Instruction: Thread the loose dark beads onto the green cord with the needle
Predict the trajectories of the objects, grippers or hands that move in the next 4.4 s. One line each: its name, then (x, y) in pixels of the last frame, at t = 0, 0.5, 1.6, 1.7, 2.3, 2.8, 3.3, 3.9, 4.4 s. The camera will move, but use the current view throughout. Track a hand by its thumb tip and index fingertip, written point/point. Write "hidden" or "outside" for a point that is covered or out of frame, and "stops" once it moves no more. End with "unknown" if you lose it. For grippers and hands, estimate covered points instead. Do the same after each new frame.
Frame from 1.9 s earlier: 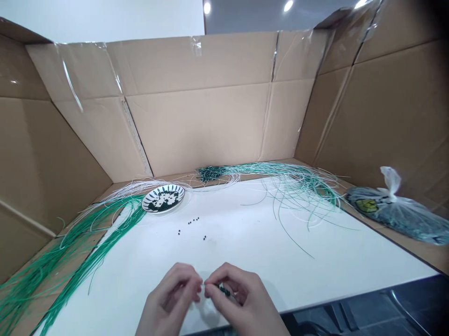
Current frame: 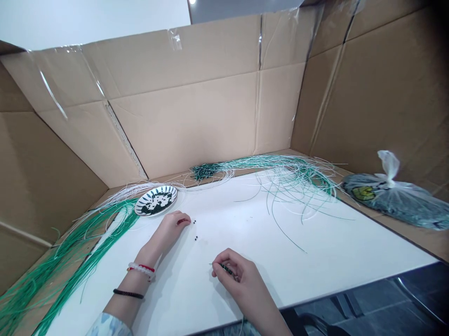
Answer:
green cord strung with dark beads: (227, 270) (228, 270) (176, 304) (170, 309) (158, 324) (164, 326) (170, 323) stops
small dark beads: (189, 222) (188, 222) (149, 300) (143, 305) (131, 318) (139, 321) hidden hidden hidden
left hand: (192, 221)/(190, 223) (191, 220)/(189, 222) (145, 302)/(152, 292) (144, 305)/(147, 297) (132, 318)/(132, 320) (137, 308)/(142, 306) (142, 322)/(143, 325) (145, 318)/(152, 321) (148, 317)/(149, 321)
right hand: (212, 264)/(214, 272) (212, 266)/(214, 273) (156, 304)/(155, 310) (149, 308)/(148, 314) (141, 322)/(143, 328) (143, 328)/(147, 331) (149, 325)/(153, 329) (152, 326)/(156, 329) (148, 325)/(156, 329)

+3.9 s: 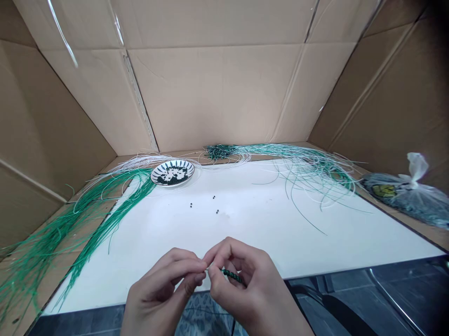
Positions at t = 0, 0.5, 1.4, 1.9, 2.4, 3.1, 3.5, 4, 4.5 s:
left hand: (208, 268)/(209, 271) (211, 267)/(206, 271) (213, 266)/(205, 269) (210, 264)/(204, 266) (213, 265)/(203, 261) (217, 264)/(200, 256) (221, 268)/(210, 267) (220, 267)/(211, 272) (211, 259)/(205, 260)
right hand: (210, 275)/(214, 278) (206, 274)/(212, 278) (204, 264)/(206, 273) (206, 264)/(207, 272) (211, 267)/(209, 274) (213, 270)/(213, 277) (211, 271)/(214, 277) (214, 275)/(214, 280) (205, 265)/(210, 274)

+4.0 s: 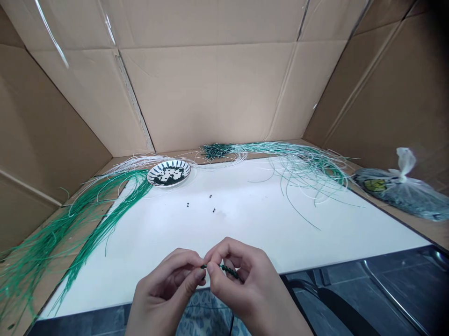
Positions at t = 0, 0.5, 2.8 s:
green cord strung with dark beads: (229, 271) (226, 267) (220, 270)
left hand: (213, 264)/(206, 270) (205, 257)/(200, 259) unknown
right hand: (208, 272)/(209, 277) (199, 263)/(205, 272) (199, 274)/(198, 274)

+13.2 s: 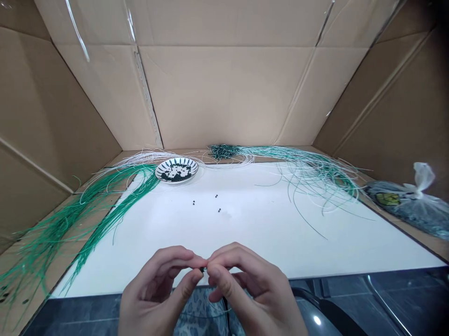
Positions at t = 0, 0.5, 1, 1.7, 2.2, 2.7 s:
green cord strung with dark beads: (223, 299) (228, 302) (230, 306) (231, 307) (232, 309) (231, 298)
right hand: (209, 263)/(203, 279) (210, 259)/(207, 280) (208, 258)/(206, 279) (209, 262)/(205, 286) (208, 266)/(208, 288) (208, 258)/(212, 276)

